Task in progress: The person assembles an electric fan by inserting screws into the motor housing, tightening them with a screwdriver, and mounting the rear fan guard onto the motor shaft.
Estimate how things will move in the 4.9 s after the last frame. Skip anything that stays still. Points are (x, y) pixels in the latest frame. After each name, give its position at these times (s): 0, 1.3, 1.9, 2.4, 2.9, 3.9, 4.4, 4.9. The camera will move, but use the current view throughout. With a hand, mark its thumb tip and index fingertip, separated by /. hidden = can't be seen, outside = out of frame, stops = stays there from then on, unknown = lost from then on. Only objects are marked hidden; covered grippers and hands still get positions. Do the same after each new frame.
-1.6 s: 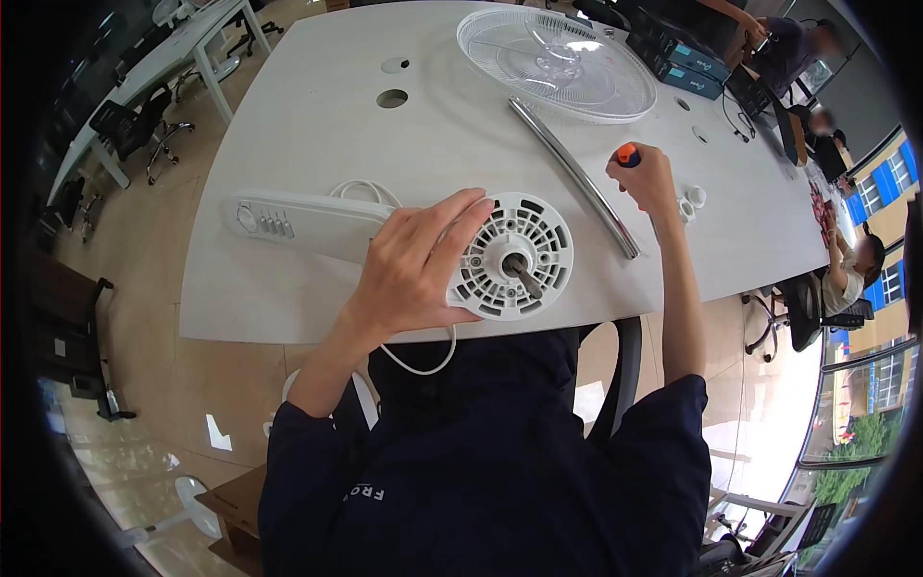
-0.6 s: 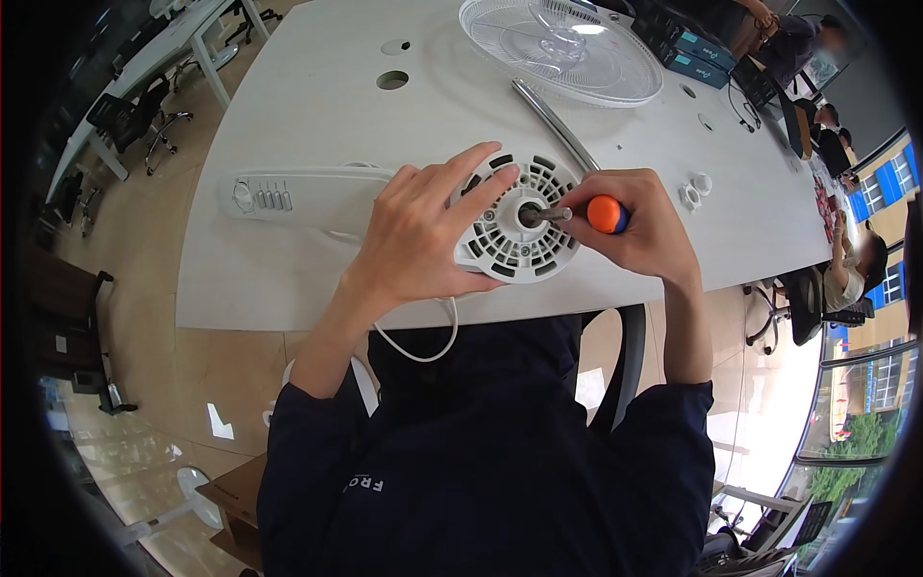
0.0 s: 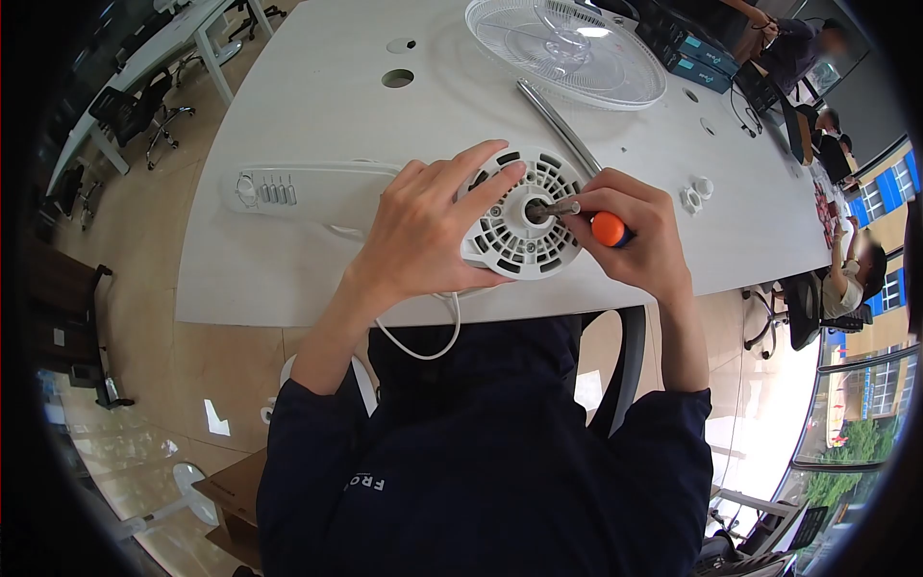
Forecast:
white fan motor housing with control column: (498, 215) (501, 201) (502, 200) (501, 195) stops
orange and blue screwdriver: (610, 231) (703, 169) (671, 158) (635, 144) (640, 117) (633, 122) (637, 121) (643, 127)
small metal screw: hidden (567, 197) (567, 197) (567, 192) (562, 185) stops
left hand: (496, 268)/(521, 172) (507, 255)/(526, 155) (509, 254)/(525, 154) (507, 250)/(522, 149) (502, 252)/(518, 154) (502, 248)/(512, 148) (510, 247)/(517, 145) (510, 248)/(517, 146)
right hand: (570, 222)/(568, 207) (768, 118)/(738, 100) (695, 106)/(707, 92) (632, 112)/(654, 43) (614, 82)/(618, 39) (615, 105)/(622, 47) (638, 107)/(642, 57) (650, 97)/(646, 49)

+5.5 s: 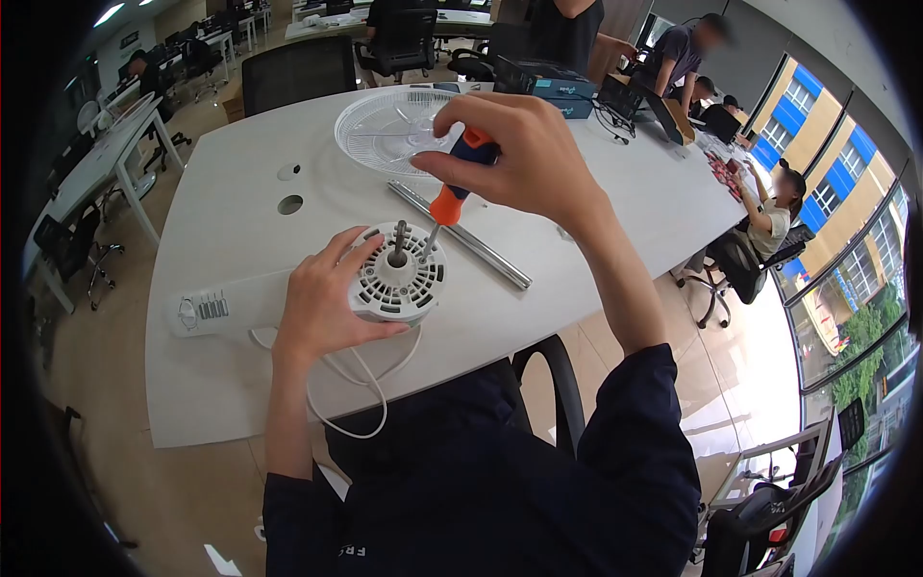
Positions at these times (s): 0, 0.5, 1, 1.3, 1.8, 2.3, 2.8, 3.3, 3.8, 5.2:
orange and blue screwdriver: (453, 195) (448, 192) (447, 188) (442, 185) (457, 183) (447, 190) (450, 183) (439, 185) (433, 191) (409, 212)
right hand: (446, 161)/(433, 126) (438, 174)/(437, 130) (432, 158)/(440, 141) (431, 170)/(436, 128) (436, 154)/(452, 121) (451, 152)/(438, 127) (494, 127)/(458, 97) (486, 131)/(434, 109) (431, 136)/(430, 125) (384, 171)/(408, 123)

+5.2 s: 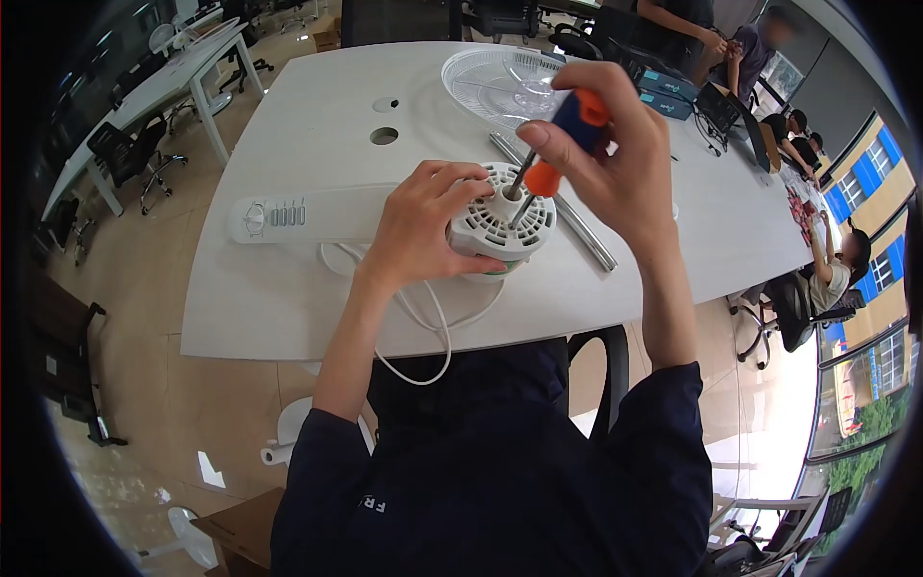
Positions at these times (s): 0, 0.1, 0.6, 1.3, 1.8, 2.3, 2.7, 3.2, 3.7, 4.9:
orange and blue screwdriver: (554, 162) (538, 161) (549, 160) (546, 155) (555, 164) (567, 227) (568, 232) (568, 233) (566, 238) (595, 255)
left hand: (494, 260)/(487, 195) (494, 260)/(487, 194) (494, 259)/(486, 192) (495, 260)/(486, 190) (492, 259)/(488, 190) (488, 251)/(486, 184) (584, 501)/(620, 486) outside unknown
right hand: (538, 114)/(569, 75) (527, 118)/(544, 69) (540, 135)/(533, 95) (541, 124)/(526, 79) (567, 84)/(573, 75) (514, 249)/(528, 171) (510, 248)/(524, 192) (510, 245)/(522, 190) (509, 252)/(523, 196) (556, 241)/(562, 200)

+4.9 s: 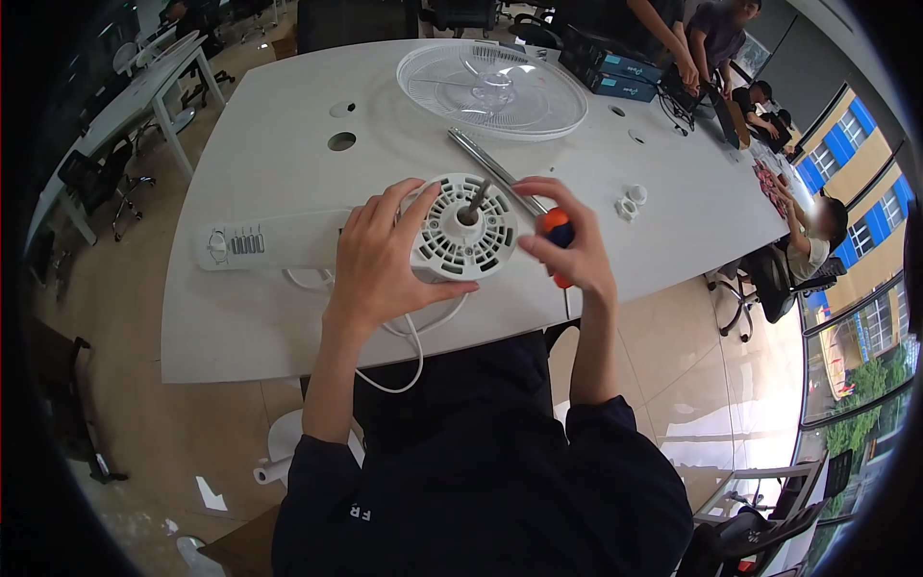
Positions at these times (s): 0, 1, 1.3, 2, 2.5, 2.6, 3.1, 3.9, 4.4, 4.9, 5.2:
white fan motor housing with control column: (440, 231) (431, 266) (432, 267) (433, 256) stops
orange and blue screwdriver: (561, 248) (579, 181) (563, 211) (506, 217) (510, 213) (509, 213) (513, 219) (591, 162) (535, 167) (540, 172) (523, 177)
left hand: (465, 287)/(433, 189) (459, 317)/(430, 229) (460, 318)/(433, 227) (461, 310)/(434, 215) unknown
right hand: (519, 237)/(523, 194) (551, 166)/(558, 166) (513, 199)/(513, 192) (462, 228)/(458, 217) (469, 229)/(459, 210) (467, 229)/(463, 211) (478, 227)/(464, 213) (646, 118)/(652, 76) (562, 130)/(592, 90) (560, 142)/(597, 99) (535, 156)/(568, 107)

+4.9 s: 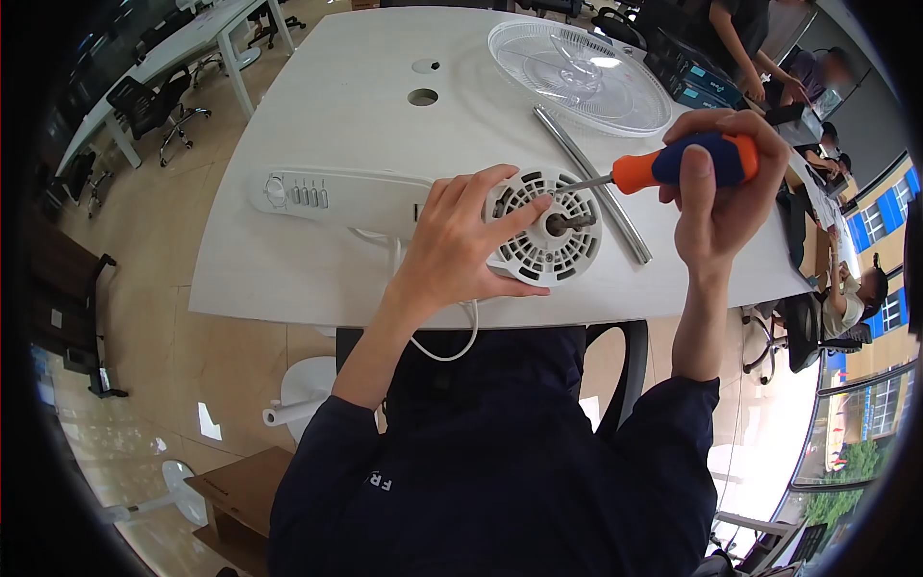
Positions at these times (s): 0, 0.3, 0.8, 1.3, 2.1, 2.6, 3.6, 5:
white fan motor housing with control column: (518, 225) (518, 224) (518, 221) (521, 225) (527, 218) (530, 191) stops
orange and blue screwdriver: (656, 169) (643, 169) (616, 146) (627, 165) (620, 128) (605, 93) (612, 89) (612, 89)
small metal screw: (552, 193) (552, 192) (553, 195) (564, 194) (580, 192) (559, 159) stops
left hand: (538, 289)/(546, 205) (539, 287)/(546, 205) (538, 285)/(545, 193) (533, 282)/(550, 187) (534, 267)/(552, 169) (549, 237)/(547, 128) (547, 245)/(548, 147) (547, 248)/(548, 148)
right hand: (682, 145)/(719, 114) (658, 152)/(695, 114) (633, 119)/(631, 70) (610, 169)/(631, 115) (598, 103)/(618, 64) (602, 64)/(602, 27) (620, 50)/(610, 20) (625, 39)/(618, 22)

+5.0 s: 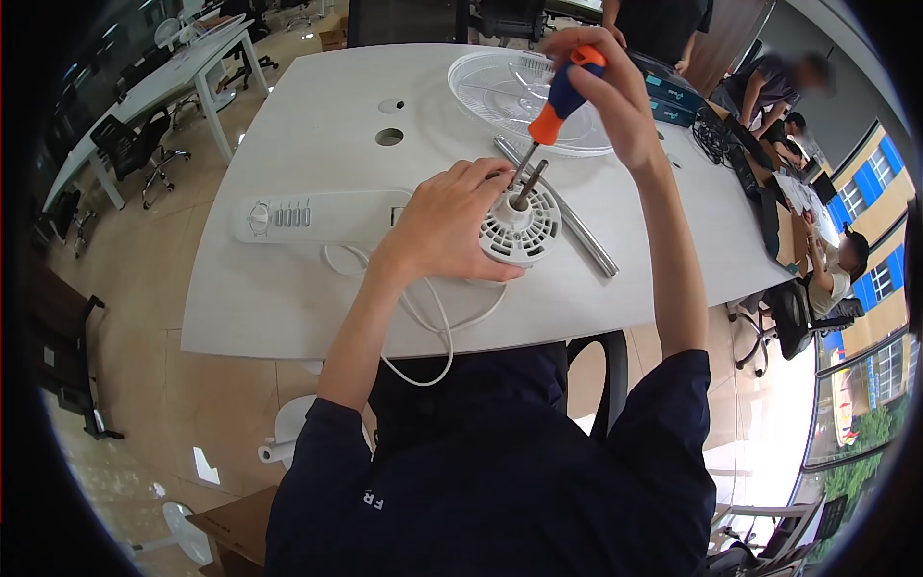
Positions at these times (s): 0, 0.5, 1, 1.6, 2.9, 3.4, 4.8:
orange and blue screwdriver: (552, 113) (561, 118) (556, 114) (552, 111) (550, 112) (560, 123) (612, 222)
right hand: (560, 63)/(554, 47) (580, 50)/(557, 47) (583, 53)/(563, 45) (604, 57)/(552, 35) (542, 90)/(562, 65) (550, 97)/(583, 68) (609, 228)/(618, 221)

